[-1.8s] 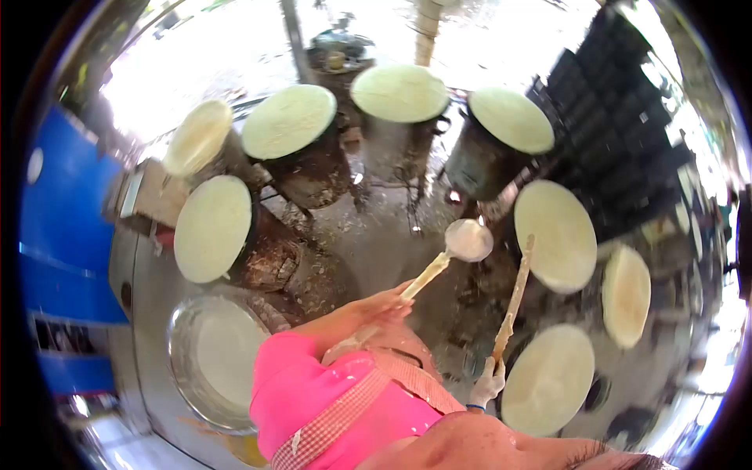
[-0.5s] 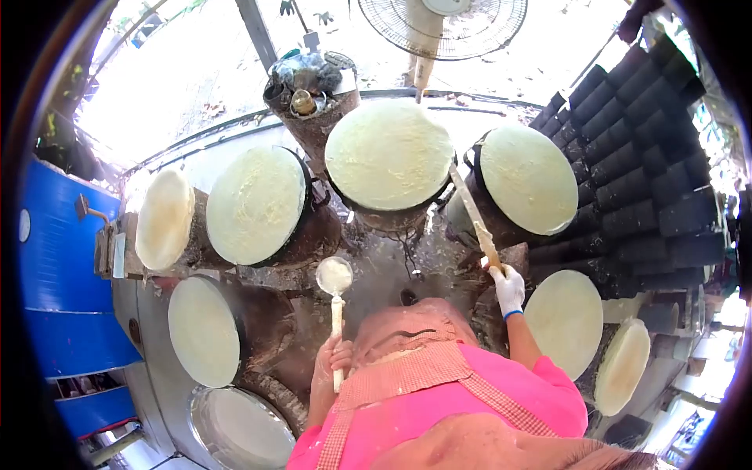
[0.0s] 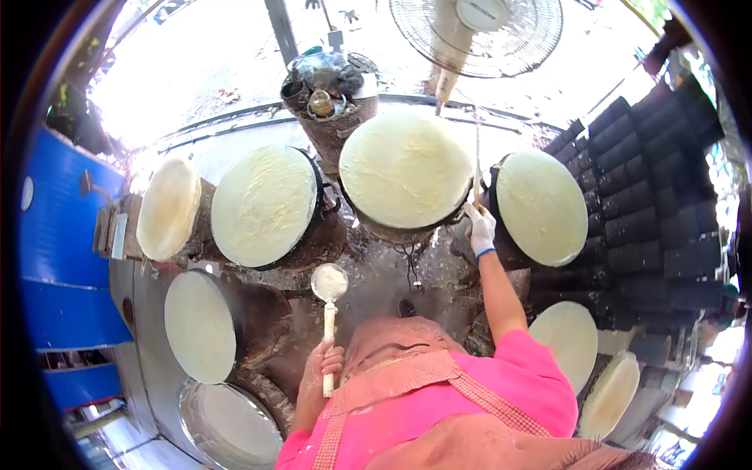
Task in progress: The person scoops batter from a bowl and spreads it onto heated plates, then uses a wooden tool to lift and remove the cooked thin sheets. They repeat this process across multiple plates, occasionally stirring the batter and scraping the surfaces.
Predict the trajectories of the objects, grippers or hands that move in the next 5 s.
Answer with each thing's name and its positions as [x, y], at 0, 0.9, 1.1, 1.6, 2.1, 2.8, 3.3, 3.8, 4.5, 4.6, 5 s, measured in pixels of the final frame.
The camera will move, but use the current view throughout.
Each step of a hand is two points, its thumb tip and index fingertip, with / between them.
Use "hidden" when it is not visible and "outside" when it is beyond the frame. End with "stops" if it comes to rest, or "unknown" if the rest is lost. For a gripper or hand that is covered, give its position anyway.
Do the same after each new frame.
metal ladle with pale handle: [329, 322] [316, 345] [297, 354] [285, 372] [267, 406] [228, 397] [233, 411] [252, 453] [274, 445] [262, 443] outside
long wooden spatula: [477, 164] [426, 106] [401, 95] [412, 75] [187, 120] [108, 209] [156, 271] [174, 371] [242, 433] [251, 429] [211, 448]
thin round cooked sheet: [405, 169] [393, 166] [379, 165] [402, 160] [316, 144] [149, 155] [167, 209] stops
left hand: [329, 338]/[336, 330] [320, 362]/[327, 352] [302, 370]/[305, 368] [296, 384]/[299, 393] [275, 411]/[280, 419] [239, 405]/[245, 410] [244, 417]/[242, 415] [259, 456]/[256, 450] [275, 443]/[275, 440] [260, 440]/[263, 439] outside
right hand: [468, 203]/[468, 204] [435, 178]/[442, 182] [420, 170]/[428, 172] [437, 106]/[443, 109] [265, 107]/[278, 95] [118, 182]/[121, 177] [168, 236]/[169, 233] [172, 352]/[172, 344] [240, 426]/[238, 415] [251, 423]/[249, 411] [220, 447]/[212, 437]

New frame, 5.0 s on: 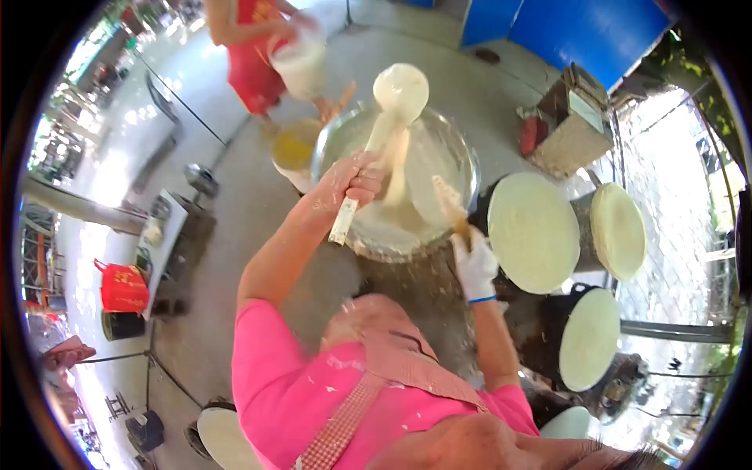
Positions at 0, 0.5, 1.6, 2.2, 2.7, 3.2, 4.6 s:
metal ladle with pale handle: [376, 141] [362, 176] [568, 464] [607, 457] [560, 406] [559, 409] [514, 395]
long wooden spatula: [452, 211] [433, 223] outside outside [567, 456] outside [547, 454]
left hand: [377, 153]/[370, 160] [353, 189]/[339, 197] [558, 466]/[564, 462] [590, 450]/[605, 451] [549, 403]/[561, 402] [547, 406]/[562, 403] [495, 410]/[509, 392]
right hand: [457, 237]/[469, 229] [451, 280]/[451, 276] outside outside [542, 462]/[541, 460] outside outside

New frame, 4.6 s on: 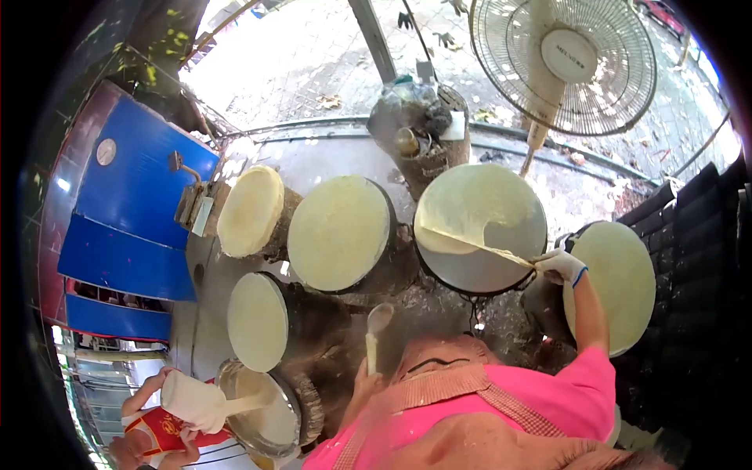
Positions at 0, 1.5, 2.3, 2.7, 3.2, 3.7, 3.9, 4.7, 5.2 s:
metal ladle with pale handle: [371, 349] [323, 362] [344, 363] [372, 360] [389, 356] [359, 342] [360, 336] [436, 283] [397, 338]
long wooden spatula: [484, 248] [468, 308] [506, 286] [524, 279] [532, 207] [500, 264] [518, 263] [483, 297] [472, 305]
left hand: [381, 376]/[370, 354] [321, 386]/[321, 363] [334, 384]/[329, 392] [365, 378]/[368, 376] [376, 371]/[371, 380] [357, 359]/[358, 349] [355, 352]/[354, 347] [444, 291]/[435, 288] [396, 342]/[392, 351]
right hand: [534, 263]/[528, 259] [460, 349]/[468, 345] [498, 329]/[504, 324] [516, 319]/[520, 313] [538, 253]/[542, 247] [500, 307]/[500, 302] [518, 300]/[521, 295] [490, 336]/[495, 335] [471, 367]/[478, 363]

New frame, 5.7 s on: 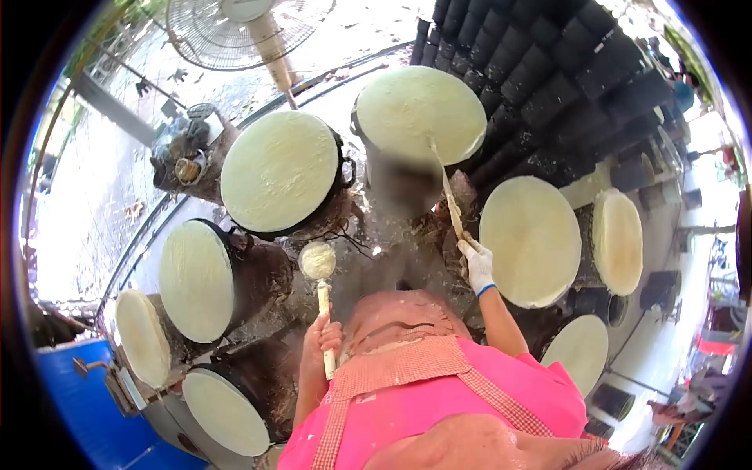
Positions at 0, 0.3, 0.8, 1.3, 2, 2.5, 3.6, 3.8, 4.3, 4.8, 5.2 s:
metal ladle with pale handle: [323, 303] [326, 293] [381, 315] [416, 344] [368, 312] [436, 313] [472, 322] [440, 346] [354, 456] outside outside
long wooden spatula: [450, 197] [431, 210] [556, 343] [501, 305] [551, 161] [691, 201] [624, 245] [628, 260] [327, 318] outside outside
thin round cooked sheet: [530, 241] [530, 241] [530, 241] [530, 241] [551, 222] [635, 222] [619, 245] stops
left hand: [324, 313]/[327, 305] [324, 305]/[324, 315] [376, 322]/[373, 330] [412, 351]/[423, 348] [364, 321]/[362, 329] [429, 324]/[429, 329] [464, 333]/[467, 340] [437, 358]/[439, 366] [364, 456]/[364, 453] outside outside
right hand: [461, 243]/[462, 235] [447, 261]/[448, 252] [528, 379]/[533, 379] [508, 356]/[524, 344] [585, 229]/[587, 228] [677, 232]/[674, 233] [625, 276]/[626, 276] [622, 279]/[623, 277] [405, 324]/[405, 313] outside/[314, 464] outside

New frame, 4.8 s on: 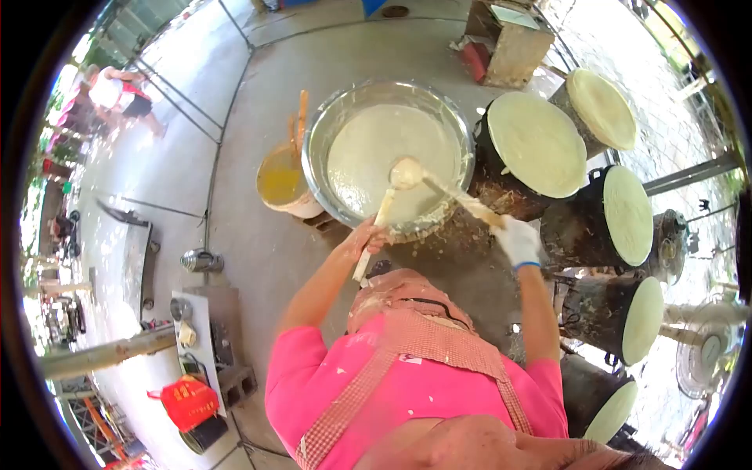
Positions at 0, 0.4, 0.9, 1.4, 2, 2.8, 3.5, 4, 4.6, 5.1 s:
metal ladle with pale handle: [383, 211] [359, 210] [342, 73] [337, 56] [550, 312] outside [569, 422] [570, 420] [572, 406] [571, 391]
long wooden spatula: [461, 199] [412, 203] [450, 117] [433, 93] [514, 364] outside outside outside outside outside
left hand: [384, 230]/[385, 218] [366, 207]/[365, 207] [341, 77]/[343, 86] [330, 62]/[330, 64] [551, 306]/[548, 321] [537, 464]/outside [568, 413]/[573, 425] [569, 411]/[572, 417] [565, 405]/[572, 402] [560, 393]/[569, 386]
right hand: [494, 232]/[503, 228] [442, 228]/[456, 230] [478, 186]/[496, 178] [463, 178]/[468, 170] [479, 402]/[479, 398] outside outside outside outside outside

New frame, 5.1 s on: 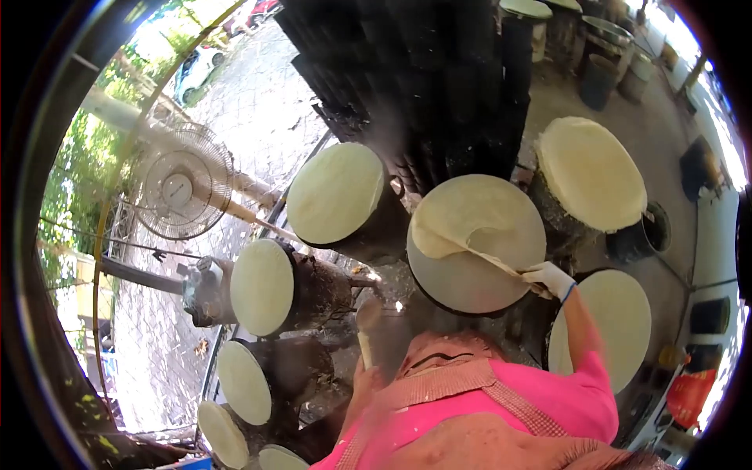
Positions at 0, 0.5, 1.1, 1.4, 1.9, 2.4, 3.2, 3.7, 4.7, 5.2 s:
metal ladle with pale handle: [365, 349] [361, 364] [355, 377] [343, 373] [321, 382] [321, 385] [363, 369] [333, 368] [399, 297] [372, 346]
long wooden spatula: [482, 255] [483, 242] [446, 248] [533, 317] [466, 334] [493, 314] [529, 237] [510, 302] [522, 308] [438, 328]
left hand: [378, 370]/[366, 351] [376, 381]/[363, 366] [370, 392]/[358, 377] [351, 390]/[345, 376] [322, 400]/[321, 384] [320, 400]/[316, 410] [361, 386]/[363, 384] [337, 380]/[332, 385] [407, 305]/[396, 311] [372, 347]/[375, 355]
right hand: [523, 272]/[520, 271] [519, 255]/[516, 255] [505, 245]/[504, 247] [583, 355]/[579, 348] [462, 372]/[470, 370] [482, 348]/[487, 344] [530, 283]/[535, 280] [503, 332]/[501, 328] [515, 344]/[522, 344] [453, 374]/[461, 370]

